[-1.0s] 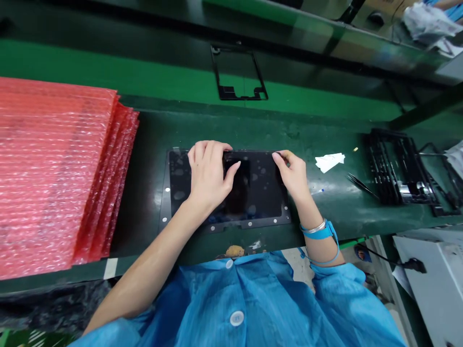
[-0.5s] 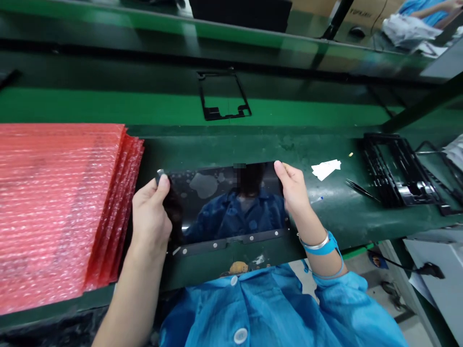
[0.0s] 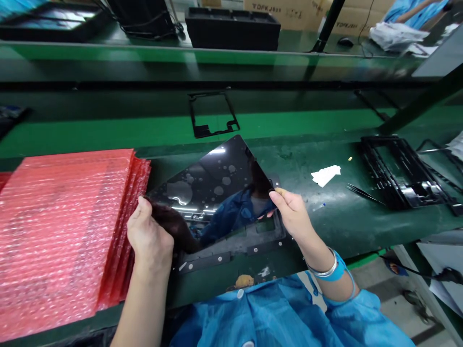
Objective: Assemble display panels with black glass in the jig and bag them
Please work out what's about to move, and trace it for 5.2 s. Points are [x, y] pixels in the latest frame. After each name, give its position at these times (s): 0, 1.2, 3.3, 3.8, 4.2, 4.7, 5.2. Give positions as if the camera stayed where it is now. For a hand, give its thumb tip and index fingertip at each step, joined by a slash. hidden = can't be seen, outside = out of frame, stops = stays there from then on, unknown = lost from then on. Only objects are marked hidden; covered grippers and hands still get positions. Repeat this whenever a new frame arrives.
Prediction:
black glass display panel: [210, 193] [185, 140] stops
black glass display panel: hidden hidden [27, 248] [89, 238] [137, 230] [192, 220] [202, 219]
black plastic bezel frame: [213, 114] [181, 109] [231, 227] stops
left hand: [147, 194]/[150, 200] [209, 130]/[202, 123] outside unknown

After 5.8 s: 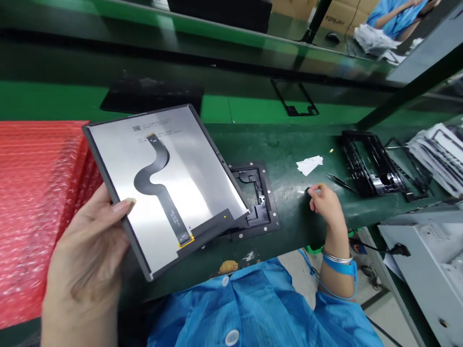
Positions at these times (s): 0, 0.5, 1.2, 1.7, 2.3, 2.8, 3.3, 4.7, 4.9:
black glass display panel: [166, 183] [192, 185] [243, 199] [229, 208] [233, 209] [230, 206] [222, 207] [217, 202] [213, 204]
left hand: [148, 204]/[138, 169] [172, 195]/[175, 173] [153, 227]/[151, 191] [172, 230]/[164, 196] [175, 229]/[177, 205] [178, 231]/[177, 206] [176, 227]/[178, 204] [209, 174]/[209, 166] [164, 171]/[163, 168]
right hand: [303, 187]/[307, 179] [226, 226]/[204, 221] [264, 182]/[263, 176] [249, 190]/[258, 183] [249, 188]/[258, 182] [247, 187]/[258, 180] [253, 175]/[274, 183] [260, 159]/[264, 177] [260, 159]/[268, 178]

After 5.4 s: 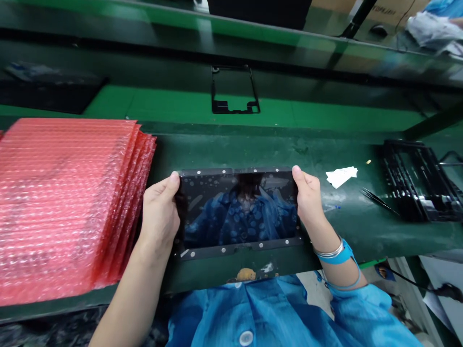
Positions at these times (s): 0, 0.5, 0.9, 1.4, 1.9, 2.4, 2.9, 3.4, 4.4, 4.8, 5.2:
black glass display panel: [237, 208] [227, 200] [220, 202] [223, 217] [224, 207] [225, 220] [229, 230] [276, 103] [215, 99] stops
black plastic bezel frame: hidden hidden hidden [212, 224] [218, 217] [222, 231] [226, 244] hidden hidden hidden hidden
black plastic bezel frame: [235, 90] [235, 90] [235, 90] [235, 90] [235, 90] [235, 90] [235, 90] [235, 90] [134, 79] [270, 53] [279, 150]
red bubble wrap bag: [61, 204] [61, 204] [61, 204] [61, 204] [61, 204] [61, 204] [61, 204] [61, 204] [61, 204] [61, 204] [23, 224]
left hand: [185, 173]/[184, 186] [142, 176]/[147, 193] [84, 189]/[121, 196] [33, 199]/[116, 172] [143, 178]/[142, 151] [210, 221]/[232, 216] [199, 239]/[193, 254] [97, 59]/[71, 34] [180, 80]/[173, 82] [295, 51]/[281, 61] [73, 183]/[80, 162]
right hand: [295, 167]/[300, 189] [289, 195]/[282, 198] [275, 221]/[281, 217] [278, 201]/[266, 201] [294, 198]/[272, 198] [299, 209]/[282, 210] [300, 208]/[287, 211] [297, 142]/[301, 148] [293, 149]/[283, 153] [264, 150]/[266, 125] [326, 192]/[312, 188]

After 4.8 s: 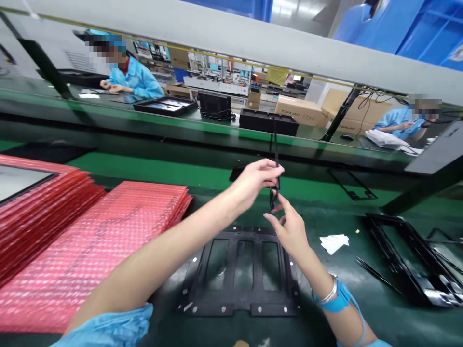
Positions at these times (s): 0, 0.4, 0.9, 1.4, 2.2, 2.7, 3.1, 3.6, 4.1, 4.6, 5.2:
black glass display panel: hidden hidden [116, 243] [116, 243] [116, 235] [199, 234] [205, 226] [227, 244] [247, 250] [272, 255] [261, 269]
black plastic bezel frame: [275, 166] [280, 214] [248, 273] [250, 269] [253, 267] [253, 267] [253, 267] [253, 267] [253, 267] [253, 267] hidden
left hand: [284, 171]/[279, 173] [174, 221]/[176, 210] unknown
right hand: [270, 212]/[273, 196] [313, 247]/[306, 245] [287, 268]/[288, 280] [281, 258]/[297, 276] [284, 246]/[292, 267] [243, 252]/[243, 243] [272, 254]/[271, 262] [334, 267]/[340, 275] [259, 284]/[246, 277] [299, 248]/[301, 243] [280, 255]/[287, 249]

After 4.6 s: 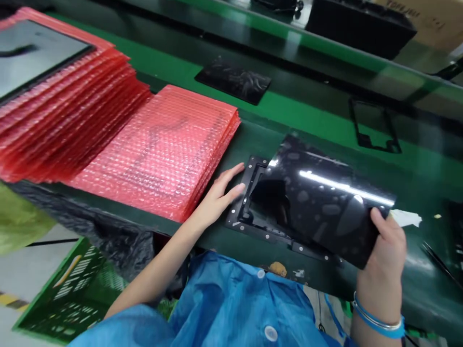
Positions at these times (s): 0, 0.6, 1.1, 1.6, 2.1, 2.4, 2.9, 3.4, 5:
black glass display panel: [318, 202] [304, 212] [302, 212] [301, 211] [295, 209] [290, 203] [282, 201] [286, 199] [350, 123]
left hand: [245, 185]/[245, 165] [252, 211]/[252, 176] [252, 210]/[255, 177] [252, 210]/[260, 191] [250, 207]/[258, 191] [294, 241]/[300, 212] [326, 263]/[330, 241] [313, 179]/[310, 172] [287, 109]/[287, 103]
right hand: [372, 210]/[370, 204] [338, 208]/[344, 203] [336, 207]/[342, 202] [335, 205]/[343, 202] [328, 205]/[341, 221] [342, 190]/[356, 210] [327, 190]/[347, 201] [350, 182]/[348, 190] [391, 128]/[375, 136]

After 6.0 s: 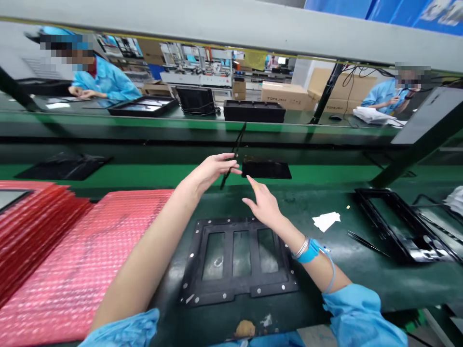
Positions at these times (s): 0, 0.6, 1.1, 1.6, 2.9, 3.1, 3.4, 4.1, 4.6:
black glass display panel: hidden hidden [101, 261] [101, 261] [193, 243] [215, 244] [219, 243] [225, 237] [274, 196]
black plastic bezel frame: [234, 156] [248, 228] [246, 260] [247, 258] [265, 237] stops
red bubble wrap bag: [90, 260] [90, 260] [51, 295] hidden hidden hidden hidden hidden hidden
left hand: [239, 164]/[237, 159] [131, 285]/[142, 260] outside unknown
right hand: [245, 199]/[244, 179] [278, 238]/[274, 242] [276, 250]/[284, 266] [279, 241]/[294, 261] [261, 244]/[256, 239] [258, 240]/[254, 236] [267, 245]/[267, 248] [276, 262]/[274, 245] [303, 223]/[302, 216]

